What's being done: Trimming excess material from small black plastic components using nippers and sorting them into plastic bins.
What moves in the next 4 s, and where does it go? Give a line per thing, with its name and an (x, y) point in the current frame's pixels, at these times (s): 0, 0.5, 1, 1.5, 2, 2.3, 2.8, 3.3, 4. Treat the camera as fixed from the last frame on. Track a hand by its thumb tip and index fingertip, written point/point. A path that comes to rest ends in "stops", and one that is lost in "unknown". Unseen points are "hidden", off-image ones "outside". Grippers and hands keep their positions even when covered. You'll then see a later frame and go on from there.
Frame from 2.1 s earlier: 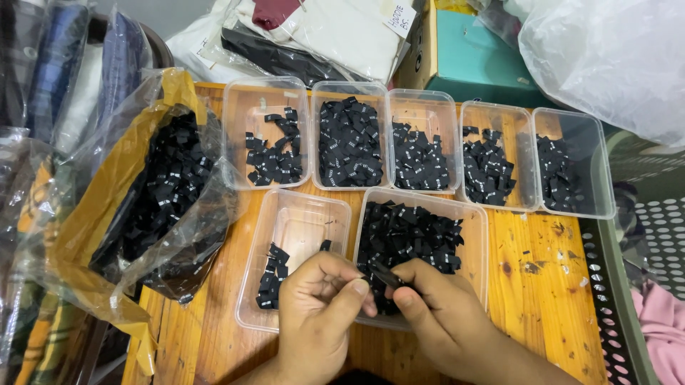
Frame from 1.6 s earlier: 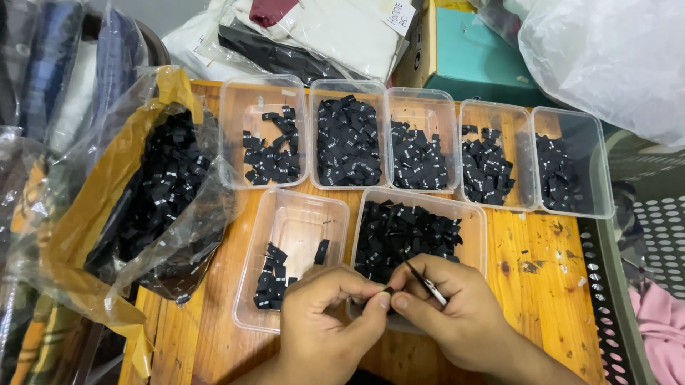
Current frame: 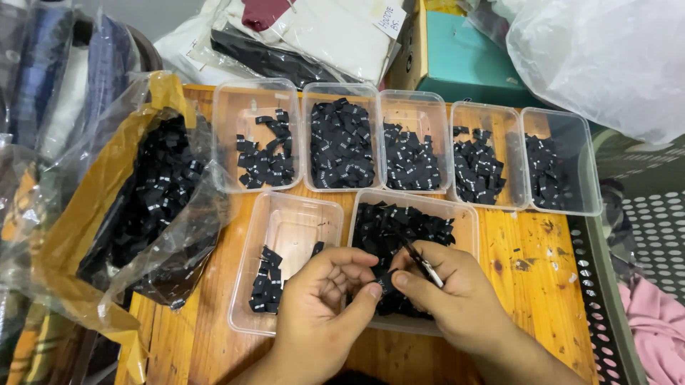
black thread nippers: (423, 265) (475, 218) (494, 198) (529, 222) (470, 214) (414, 251) (430, 268) (455, 300) (469, 267)
small black size label: (384, 280) (435, 212) hidden hidden hidden hidden hidden hidden hidden
small black size label: hidden hidden hidden hidden hidden hidden (395, 265) (394, 259) (406, 276)
left hand: (378, 287)/(374, 261) (321, 315)/(313, 288) (266, 349)/(265, 328) (365, 288)/(369, 287) (360, 274)/(356, 274) (354, 278)/(348, 276) (387, 272)/(394, 255) (391, 275)/(387, 250) (402, 286)/(393, 274)
right hand: (394, 275)/(397, 285) (452, 215)/(449, 214) (476, 194)/(473, 197) (515, 214)/(494, 212) (456, 217)/(453, 206) (403, 261)/(413, 251) (429, 271)/(420, 257) (411, 268)/(439, 279) (426, 277)/(411, 264)

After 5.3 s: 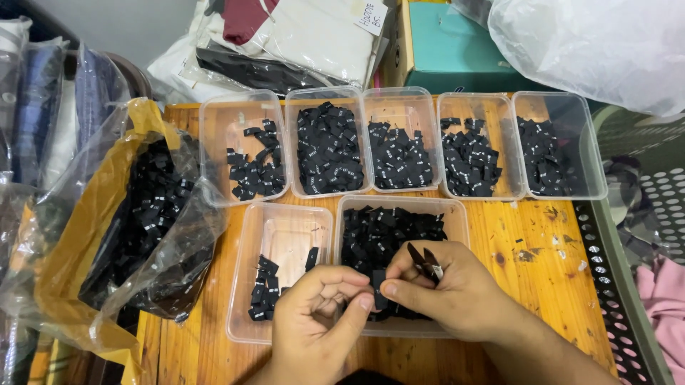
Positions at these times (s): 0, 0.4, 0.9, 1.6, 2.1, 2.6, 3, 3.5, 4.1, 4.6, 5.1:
black thread nippers: (429, 268) (429, 266) (422, 272) (418, 279) (422, 276) (425, 269) (427, 268) (423, 269) (433, 264) (435, 266) (433, 260)
small black size label: (379, 284) (378, 282) (368, 274) (368, 285) (369, 286) (371, 285) (372, 281) (373, 289) (377, 288) stops
left hand: (369, 297)/(368, 282) (376, 301)/(366, 281) (364, 289)/(357, 269) (370, 293)/(364, 265) (358, 287)/(350, 274) (360, 289)/(359, 282) (361, 291)/(358, 279) (364, 294)/(365, 284) (368, 302)/(365, 287) (371, 303)/(365, 286) (373, 306)/(371, 286)
right hand: (383, 286)/(391, 291) (383, 285)/(390, 288) (375, 283)/(379, 282) (379, 294)/(384, 295) (381, 297)/(377, 285) (384, 285)/(380, 281) (385, 283)/(385, 285) (383, 288)/(383, 292) (395, 283)/(390, 283) stops

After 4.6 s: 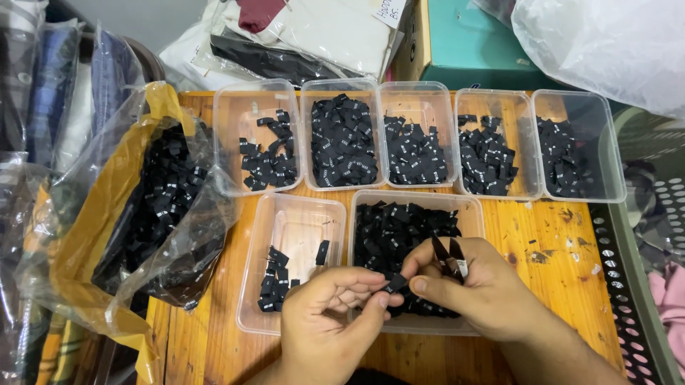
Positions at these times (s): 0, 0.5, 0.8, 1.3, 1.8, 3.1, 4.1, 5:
black thread nippers: (453, 263) (451, 257) (450, 260) (448, 259) (443, 267) (438, 268) stops
left hand: (388, 298)/(383, 281) (390, 301)/(389, 281) (390, 299)/(386, 279) (388, 293)/(391, 276) (390, 291)/(384, 280) (380, 289)/(369, 273) stops
right hand: (411, 282)/(406, 280) (409, 275)/(408, 277) (409, 281)/(407, 276) (407, 281)/(411, 281) (403, 285)/(406, 287) (394, 282)/(393, 274) (400, 278)/(401, 285) (400, 283)/(392, 284)

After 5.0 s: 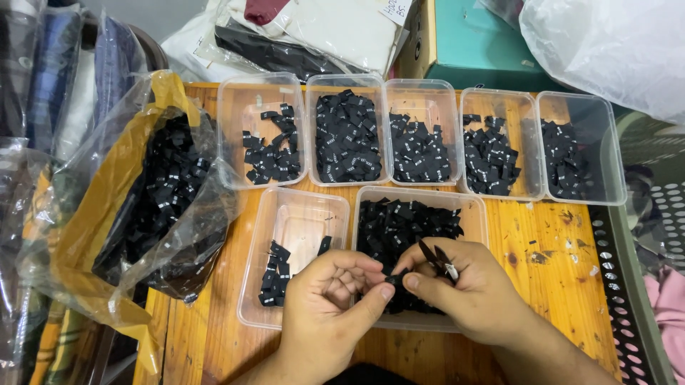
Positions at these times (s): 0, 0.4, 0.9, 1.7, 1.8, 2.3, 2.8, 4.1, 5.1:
black thread nippers: (442, 266) (443, 266) (440, 267) (442, 263) (442, 266) (449, 265) (455, 271) (454, 261) (452, 262)
left hand: (390, 289)/(379, 269) (389, 289)/(379, 269) (390, 289)/(379, 269) (389, 291)/(383, 267) (398, 293)/(390, 269) (383, 280)/(379, 273) (386, 286)/(382, 272) (389, 290)/(391, 279) (389, 287)/(389, 274)
right hand: (406, 279)/(398, 280) (402, 281)/(397, 280) (400, 281)/(399, 284) (404, 277)/(405, 281) (405, 277)/(403, 280) (409, 276)/(404, 277) (405, 279)/(408, 278) (408, 278)/(406, 275) (408, 275)/(412, 284)

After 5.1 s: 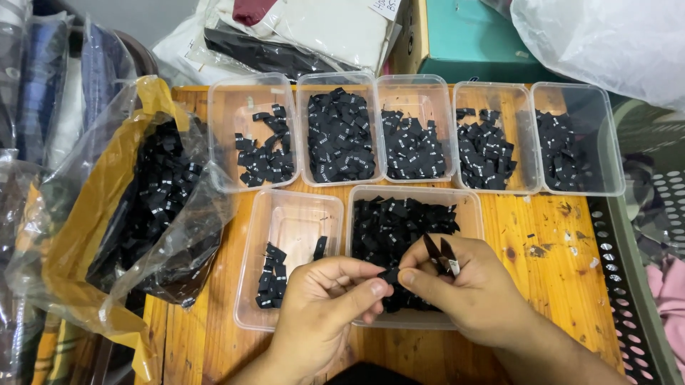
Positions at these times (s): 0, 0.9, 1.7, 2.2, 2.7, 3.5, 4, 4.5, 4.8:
left hand: (383, 287)/(383, 274) (380, 286)/(380, 278) (380, 285)/(378, 278) (381, 285)/(379, 280) (385, 289)/(380, 278) (377, 283)/(381, 272) (371, 283)/(381, 265) (379, 287)/(367, 257) (377, 289)/(369, 265)

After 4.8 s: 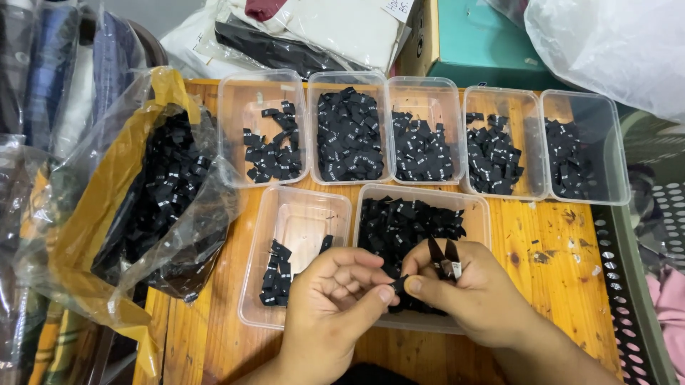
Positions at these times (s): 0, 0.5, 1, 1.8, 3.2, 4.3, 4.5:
black thread nippers: (447, 264) (446, 264) (448, 264) (451, 274) (391, 286) stops
small black size label: (399, 286) (398, 287) (395, 285) (393, 285) (374, 276) stops
left hand: (388, 289)/(380, 265) (387, 293)/(378, 268) (387, 291)/(380, 268) (389, 293)/(373, 273) (368, 282)/(370, 279) stops
right hand: (405, 283)/(408, 285) (403, 281)/(409, 285) (404, 282)/(409, 286) (401, 285)/(404, 287) (400, 302)/(381, 301) (393, 302)/(378, 301) (392, 303)/(377, 301)

